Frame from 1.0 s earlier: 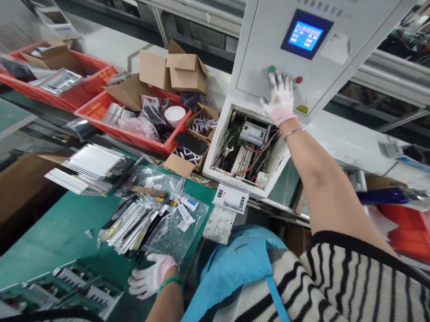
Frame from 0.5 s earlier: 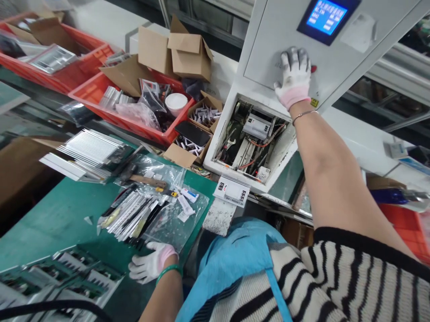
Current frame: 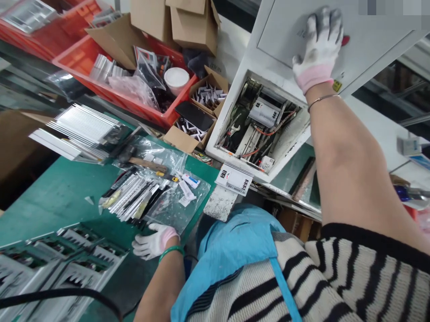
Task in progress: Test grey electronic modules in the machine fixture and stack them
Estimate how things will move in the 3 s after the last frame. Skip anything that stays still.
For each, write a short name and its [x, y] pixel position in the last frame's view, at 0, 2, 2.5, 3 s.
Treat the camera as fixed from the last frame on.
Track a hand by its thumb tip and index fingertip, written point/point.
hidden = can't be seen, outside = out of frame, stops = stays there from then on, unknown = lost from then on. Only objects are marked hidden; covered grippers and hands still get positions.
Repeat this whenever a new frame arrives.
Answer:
grey electronic module: [265, 113] [263, 111] [261, 112] [256, 122]
right hand: [290, 58]/[311, 19] [263, 111]/[265, 96] [255, 125]/[264, 101] [256, 136]/[256, 114]

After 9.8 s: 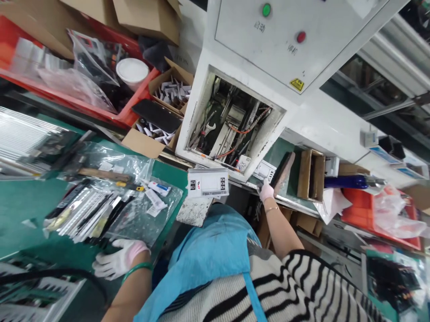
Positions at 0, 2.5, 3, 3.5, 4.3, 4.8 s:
grey electronic module: [265, 171] [254, 171] [263, 173] [270, 183] [177, 246] [144, 315]
right hand: [265, 174]/[263, 176] [260, 118]/[273, 97] [257, 180]/[266, 166] [267, 196]/[275, 179] [201, 248]/[191, 219] [200, 272]/[195, 221]

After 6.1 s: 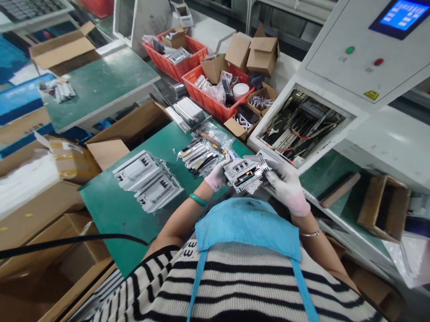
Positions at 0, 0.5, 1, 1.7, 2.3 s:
grey electronic module: [245, 173] [244, 176] [243, 175] [252, 169] [258, 166]
left hand: [232, 161]/[237, 164] [231, 162]/[236, 166] [229, 160]/[235, 162] [233, 161]/[229, 145] [247, 174]/[234, 150]
right hand: [266, 171]/[262, 162] [263, 176]/[261, 167] [266, 178]/[262, 168] [280, 168]/[278, 158] [281, 171]/[287, 155]

